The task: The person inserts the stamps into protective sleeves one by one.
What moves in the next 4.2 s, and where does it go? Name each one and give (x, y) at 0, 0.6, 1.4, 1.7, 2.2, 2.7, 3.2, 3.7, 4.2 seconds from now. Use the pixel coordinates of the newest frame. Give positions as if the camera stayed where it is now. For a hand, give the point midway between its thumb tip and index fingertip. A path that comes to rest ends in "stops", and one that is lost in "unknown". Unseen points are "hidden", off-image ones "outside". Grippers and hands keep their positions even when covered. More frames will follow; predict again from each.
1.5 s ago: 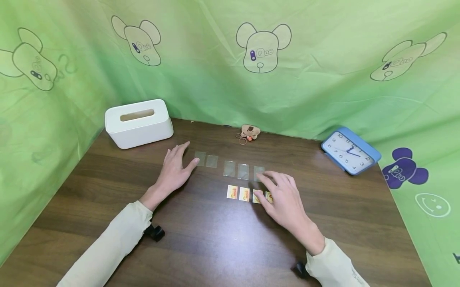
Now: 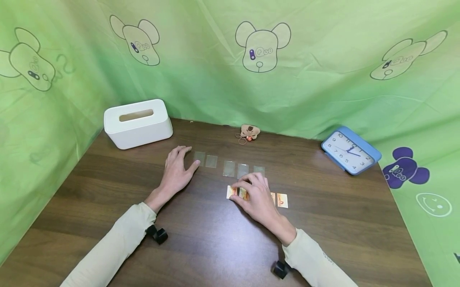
orange and white stamp: (231, 192) (231, 195) (231, 189) (231, 189) (232, 188) (232, 188) (234, 184) (238, 181) (239, 178)
clear plastic sleeve: (200, 159) (200, 159) (199, 158) (198, 159) (198, 158) (201, 158) (213, 166) (225, 172) (228, 180)
left hand: (196, 155) (197, 155) (199, 159) (199, 160) (199, 161) (201, 160) (216, 169) (222, 175) (226, 182)
right hand: (233, 195) (234, 194) (237, 189) (238, 189) (238, 189) (238, 188) (242, 185) (245, 183) (248, 181)

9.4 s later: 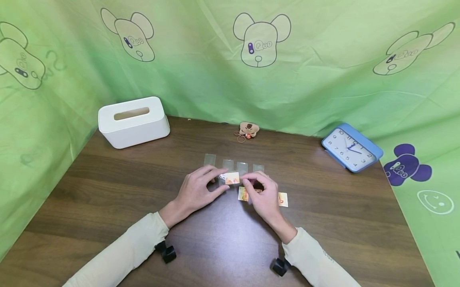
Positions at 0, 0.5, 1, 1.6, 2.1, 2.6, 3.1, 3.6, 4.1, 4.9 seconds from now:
orange and white stamp: (232, 178) (230, 179) (227, 180) (231, 183) (233, 188) (230, 186) (214, 173) (198, 160) (192, 159) (194, 159)
clear plastic sleeve: (228, 179) (228, 179) (227, 180) (231, 183) (233, 187) (230, 186) (214, 172) (198, 159) (192, 158) (194, 159)
left hand: (230, 181) (231, 181) (231, 181) (234, 187) (232, 187) (230, 186) (214, 173) (196, 159) (189, 158) (190, 159)
right hand: (244, 180) (243, 181) (242, 182) (244, 179) (244, 178) (245, 178) (250, 187) (246, 194) stops

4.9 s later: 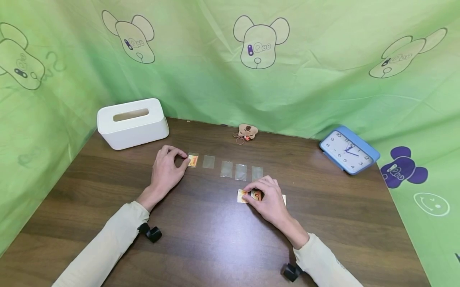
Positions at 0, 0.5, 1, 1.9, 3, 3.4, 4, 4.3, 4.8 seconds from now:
orange and white stamp: (242, 196) (242, 195) (241, 193) (241, 190) (243, 186) stops
clear plastic sleeve: (208, 162) (208, 162) (208, 162) (209, 160) (220, 171) (229, 184) (231, 188) stops
left hand: (189, 160) (198, 158) (211, 159) (213, 162) (221, 172) (226, 185) (229, 189) stops
right hand: (247, 196) (247, 191) (249, 191) (249, 188) (252, 186) (252, 187) stops

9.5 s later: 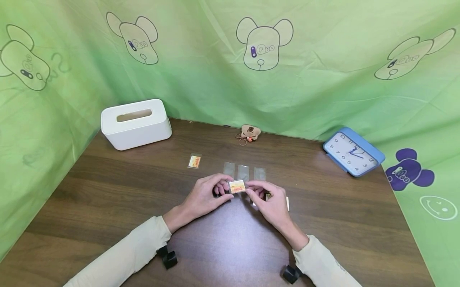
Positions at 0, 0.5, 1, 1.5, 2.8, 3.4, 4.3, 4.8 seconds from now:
orange and white stamp: (237, 187) (237, 187) (237, 187) (238, 190) (238, 194) (231, 186) (212, 171) (213, 167)
clear plastic sleeve: (237, 187) (237, 187) (237, 187) (238, 190) (238, 194) (231, 185) (212, 170) (213, 167)
left hand: (235, 191) (235, 191) (235, 191) (239, 194) (239, 197) (230, 188) (211, 172) (211, 167)
right hand: (250, 190) (250, 191) (249, 191) (250, 190) (248, 191) (255, 193) (262, 199) (262, 201)

